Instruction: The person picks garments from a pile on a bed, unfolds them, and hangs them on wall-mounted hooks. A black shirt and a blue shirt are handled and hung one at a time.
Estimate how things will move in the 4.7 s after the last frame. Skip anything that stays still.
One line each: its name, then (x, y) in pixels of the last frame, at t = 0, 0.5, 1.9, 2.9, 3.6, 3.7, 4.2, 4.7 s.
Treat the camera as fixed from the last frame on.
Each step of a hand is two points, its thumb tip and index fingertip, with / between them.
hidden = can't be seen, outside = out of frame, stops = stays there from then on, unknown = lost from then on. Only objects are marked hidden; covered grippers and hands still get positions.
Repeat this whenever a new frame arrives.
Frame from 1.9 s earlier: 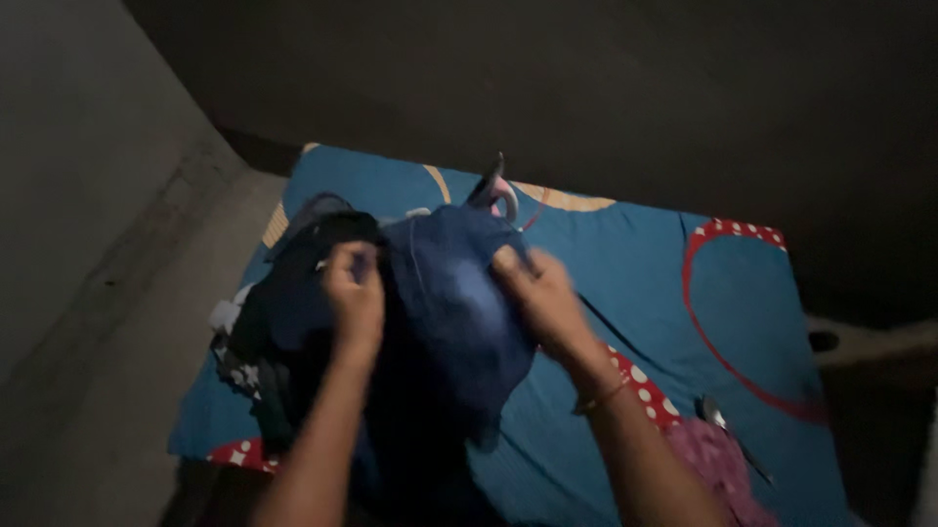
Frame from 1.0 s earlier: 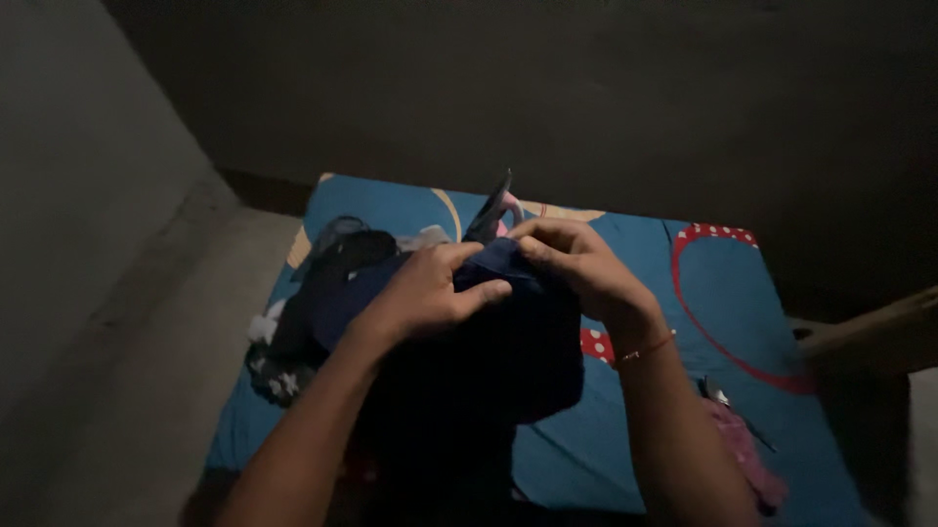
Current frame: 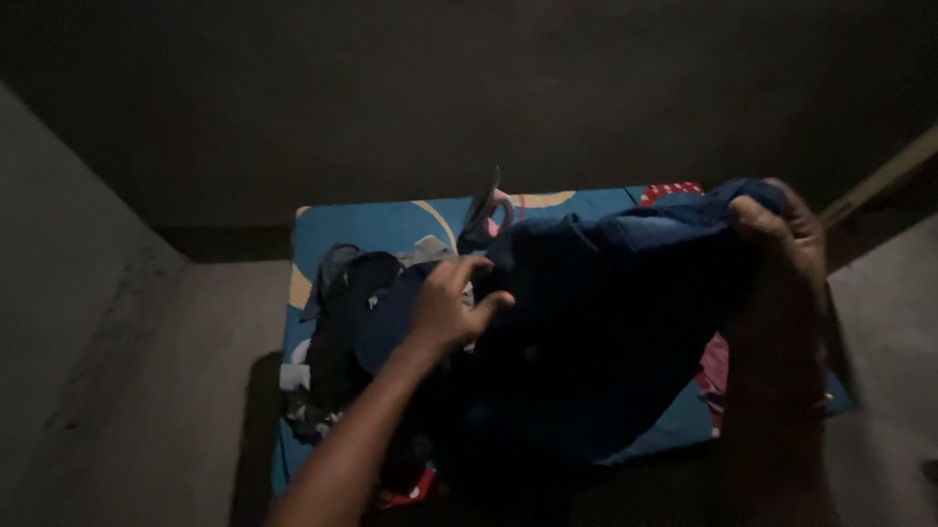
blue jeans: (616, 329) (719, 349) (652, 340) (705, 334) (713, 331) (715, 335) (721, 335) (757, 348)
crumpled black garment: hidden (545, 304) (545, 304) (571, 339) (610, 299) (637, 302) stops
left hand: (514, 303)/(488, 268) (631, 335)/(635, 328) (676, 266)/(656, 271) (553, 407)/(549, 408) (597, 425)/(600, 400) (626, 417)/(630, 400) (589, 452)/(575, 396) (482, 444)/(476, 438)
right hand: (735, 204)/(747, 228) outside (753, 304)/(780, 310) (818, 379)/(799, 386) (672, 408)/(666, 415) (642, 386)/(628, 402) (684, 379)/(656, 374) (860, 452)/(793, 421)

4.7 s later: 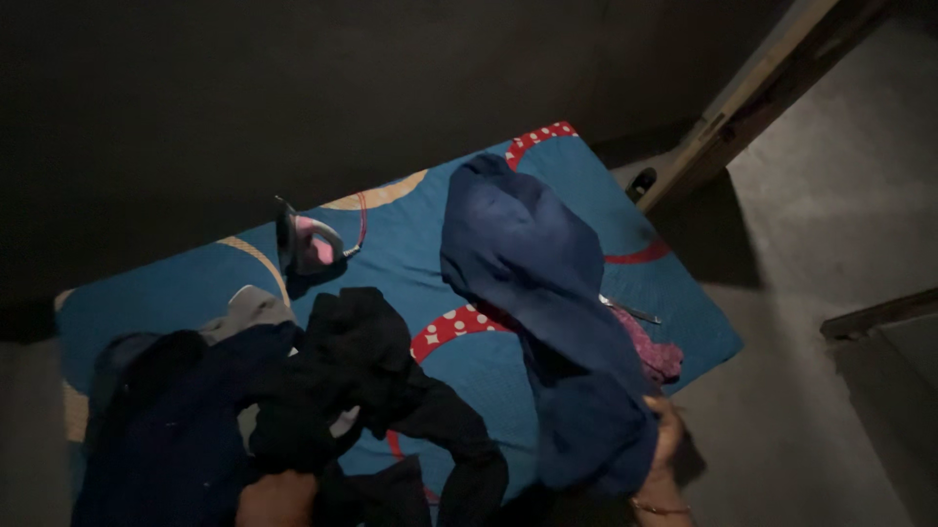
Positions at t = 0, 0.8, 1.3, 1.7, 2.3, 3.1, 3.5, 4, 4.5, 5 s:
blue jeans: (557, 315) (517, 356) (517, 340) (528, 323) (512, 350) (492, 330) (511, 334) (531, 336) (510, 335) (494, 335)
left hand: (315, 501)/(309, 494) (409, 294)/(423, 301) (477, 396)/(499, 401) (475, 330)/(500, 330) (471, 390)/(490, 400) (482, 455)/(464, 460) (477, 438)/(492, 455) (480, 434)/(487, 473) (478, 509)/(462, 515) (553, 518)/(557, 481)
right hand: (645, 403)/(594, 380) (556, 472)/(537, 462) (530, 427)/(537, 425) (532, 364)/(545, 341) (560, 417)/(561, 414) (514, 440)/(509, 462) (564, 469)/(537, 443) (597, 495)/(608, 474) outside (598, 470)/(612, 440)

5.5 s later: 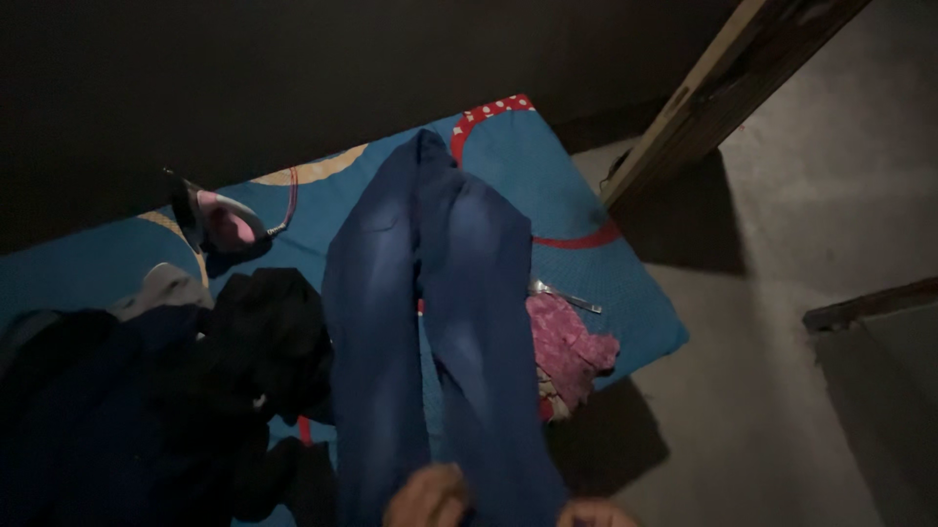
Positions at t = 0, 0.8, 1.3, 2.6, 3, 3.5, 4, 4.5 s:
blue jeans: (437, 322) (419, 322) (449, 346) (412, 363) (392, 346) (399, 369) (408, 373) (404, 365)
left hand: (470, 470)/(463, 440) (451, 340)/(427, 328) (459, 468)/(450, 454) (371, 280)/(385, 273) (320, 254)/(324, 256) (295, 315)/(302, 307) (309, 310)/(311, 295) (304, 325)/(314, 302)
right hand: (564, 461)/(557, 449) (500, 266)/(506, 265) (479, 273)/(482, 266) (443, 400)/(441, 395) (458, 360)/(482, 361) (484, 383)/(522, 376) (501, 342)/(506, 352) (514, 310)/(523, 303)

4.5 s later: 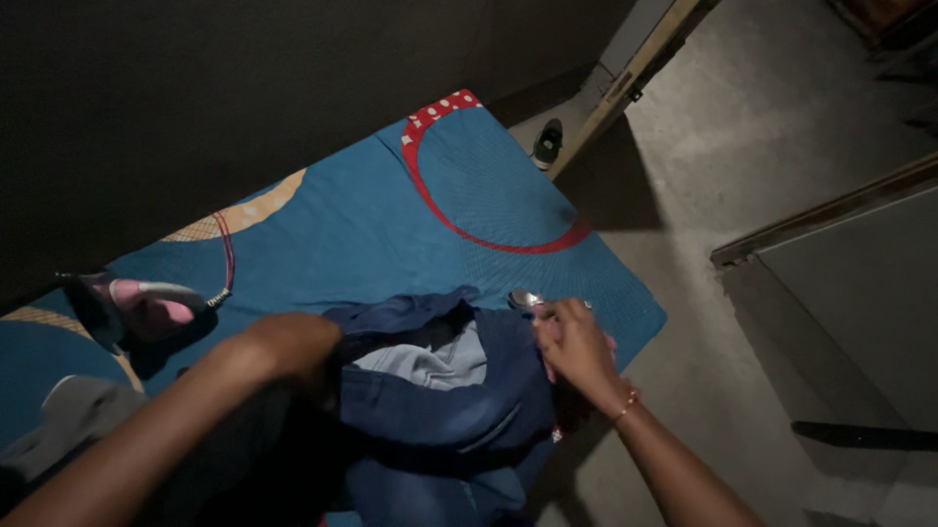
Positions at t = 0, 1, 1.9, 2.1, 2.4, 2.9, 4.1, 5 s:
blue jeans: (440, 417) (432, 419) (421, 425) (430, 421) (439, 410) (455, 406) outside outside
left hand: (321, 405)/(323, 369) (424, 338)/(397, 313) (451, 316)/(449, 293) (426, 356)/(427, 327) (411, 380)/(417, 335) (459, 323)/(451, 279) outside outside
right hand: (541, 326)/(547, 314) (530, 348)/(535, 344) (447, 388)/(452, 375) (451, 391)/(459, 378) (468, 390)/(475, 358) (564, 339)/(550, 319) outside outside

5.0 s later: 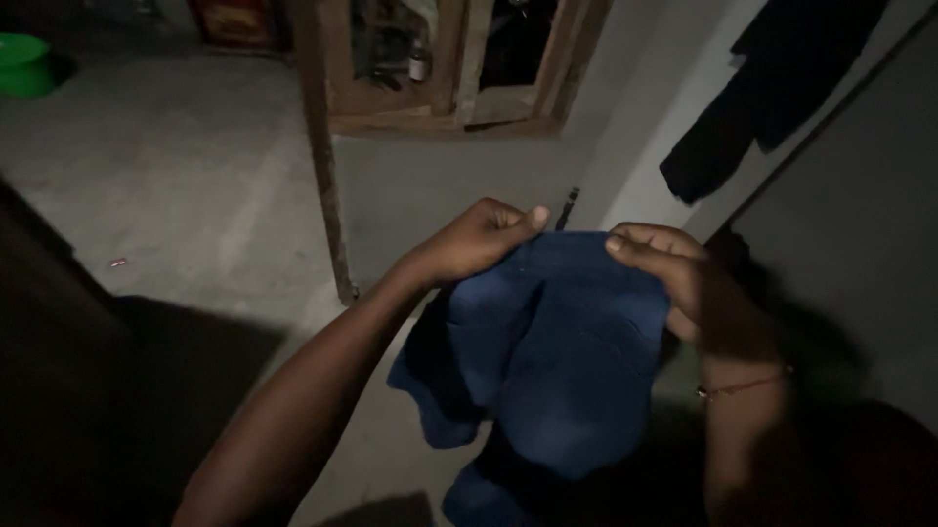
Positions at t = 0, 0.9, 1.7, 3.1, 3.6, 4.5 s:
blue jeans: (542, 359) (577, 136) (619, 76) outside outside outside
left hand: (546, 213)/(536, 263) (631, 62)/(632, 81) outside/(712, 14) outside outside outside
right hand: (616, 241)/(594, 261) (671, 77)/(664, 91) (688, 43)/(710, 42) outside outside outside

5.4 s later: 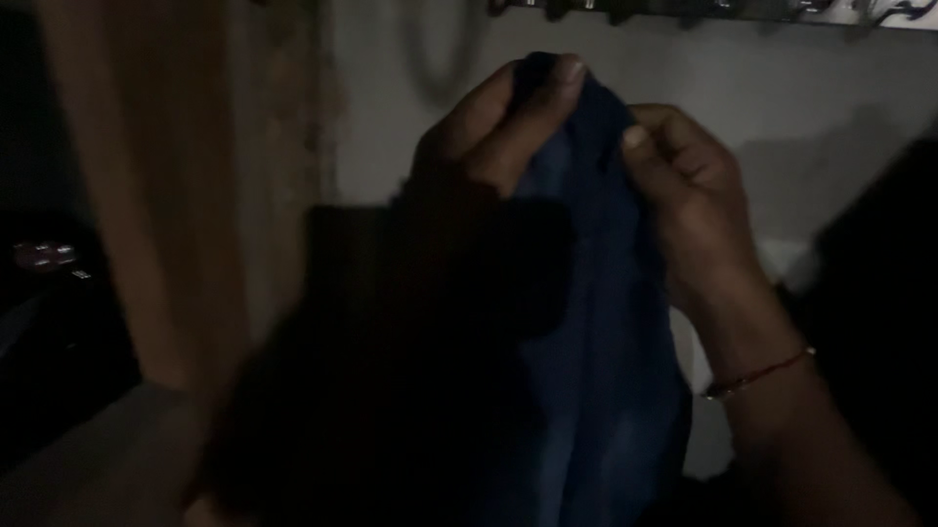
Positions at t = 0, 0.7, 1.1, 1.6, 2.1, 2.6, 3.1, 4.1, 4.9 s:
blue jeans: (601, 300) (518, 299) (515, 295) (508, 288) (525, 302) (525, 272) (510, 266) (506, 235) (475, 264)
left hand: (565, 103)/(594, 105) (485, 78)/(457, 90) (476, 64)/(430, 62) (496, 50)/(477, 75) (512, 18)/outside outside outside (460, 175)/(443, 142) (504, 348)/(439, 292)
right hand: (627, 121)/(597, 124) (482, 24)/outside (490, 45)/(490, 11) (515, 66)/(483, 55) (559, 1)/outside outside outside (541, 262)/(559, 216) (521, 379)/(551, 345)

